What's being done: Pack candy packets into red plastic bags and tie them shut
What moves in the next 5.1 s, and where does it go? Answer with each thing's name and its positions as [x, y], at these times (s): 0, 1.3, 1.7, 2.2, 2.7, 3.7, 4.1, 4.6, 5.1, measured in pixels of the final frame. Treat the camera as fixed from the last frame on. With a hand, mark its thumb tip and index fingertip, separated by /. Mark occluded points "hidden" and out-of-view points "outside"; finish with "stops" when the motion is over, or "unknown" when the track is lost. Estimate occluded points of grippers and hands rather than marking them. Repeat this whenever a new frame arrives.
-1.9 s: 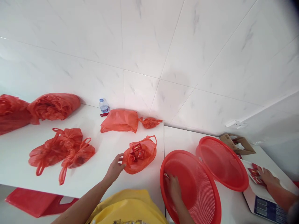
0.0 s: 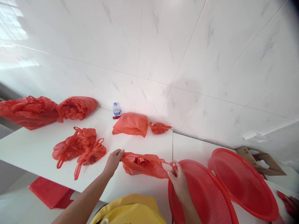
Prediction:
red plastic bag: [146, 166] [146, 175] [145, 176] [147, 181] [146, 178] [144, 169] [144, 170] [142, 173] [144, 170]
left hand: [125, 149]/[124, 156] [136, 157]/[138, 159] [139, 157]/[137, 163] [144, 166]/[146, 154] [142, 160]/[142, 162] [135, 161]/[135, 163] [123, 165]/[123, 167] [119, 169]/[119, 170] [122, 164]/[121, 165]
right hand: [170, 170]/[172, 161] [159, 165]/[161, 171] [162, 158]/[155, 163] [151, 155]/[152, 165] [150, 163]/[148, 171] [159, 157]/[156, 156] [164, 165]/[159, 164] [161, 165]/[157, 166] [166, 161]/[162, 161]

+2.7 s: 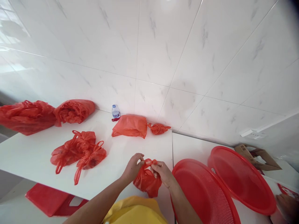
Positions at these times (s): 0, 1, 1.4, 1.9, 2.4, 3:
red plastic bag: [148, 179] [145, 171] [145, 171] [143, 175] [145, 171] [140, 174]
left hand: [143, 162]/[143, 163] [136, 163]/[137, 164] [124, 167]/[124, 169] [119, 172]/[120, 172] [123, 166]/[122, 168] [135, 160]/[133, 160]
right hand: [152, 164]/[150, 172] [160, 157]/[157, 157] [165, 165]/[160, 165] [162, 166]/[158, 167] [166, 161]/[163, 161] [151, 159]/[151, 157]

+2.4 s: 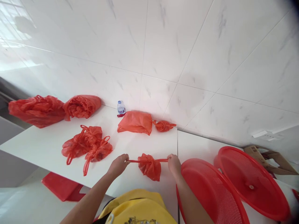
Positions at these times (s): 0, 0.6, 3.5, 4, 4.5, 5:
red plastic bag: [149, 167] [144, 170] [105, 134] stops
red plastic bag: hidden hidden [126, 140] [132, 154] [119, 151] [161, 155]
stack of flat red plastic bags: [136, 123] [136, 123] [131, 130] [136, 139] [136, 124] [136, 124]
left hand: [128, 161]/[127, 162] [141, 156]/[138, 156] [123, 139]/[126, 135] [128, 158]/[132, 151] [116, 158]/[118, 150] [138, 172]/[140, 174]
right hand: [171, 159]/[167, 158] [156, 156]/[156, 154] unknown

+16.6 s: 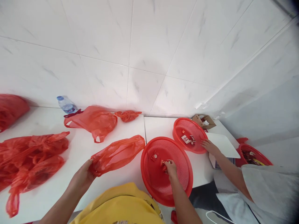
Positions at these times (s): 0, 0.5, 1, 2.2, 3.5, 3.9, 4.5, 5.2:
red plastic bag: [117, 155] [118, 155] [117, 155] [120, 154] [115, 154] [110, 156] [111, 156] [108, 151]
handful of small red candies: [155, 157] [155, 157] [157, 160] [130, 153] [107, 159] [101, 163] [99, 164] [99, 155]
handful of gold and red candy packets: hidden [163, 168] [157, 175] [157, 175] hidden [153, 171] [97, 161] [87, 159]
left hand: [96, 160]/[98, 158] [97, 160]/[98, 159] [96, 161]/[97, 160] [101, 156]/[103, 157] [97, 161]/[97, 162] [90, 164]/[92, 162] [89, 162]/[92, 160] [74, 151]/[78, 145]

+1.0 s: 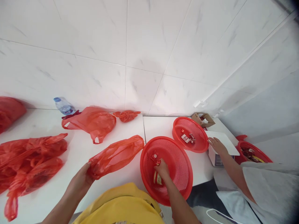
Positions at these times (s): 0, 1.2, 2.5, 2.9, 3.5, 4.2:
red plastic bag: [116, 156] [119, 155] [113, 155] [109, 157] [109, 157] [106, 152]
handful of small red candies: [156, 160] [129, 153] [106, 160] [99, 165] [97, 166] [96, 156]
handful of gold and red candy packets: [158, 179] [158, 179] hidden [152, 171] [94, 163] [82, 162]
left hand: [94, 162]/[95, 161] [99, 157]/[101, 158] [95, 162]/[95, 163] [88, 165]/[90, 164] [87, 164]/[90, 162] [71, 153]/[75, 147]
right hand: [156, 166]/[157, 162] [133, 152]/[133, 150] unknown

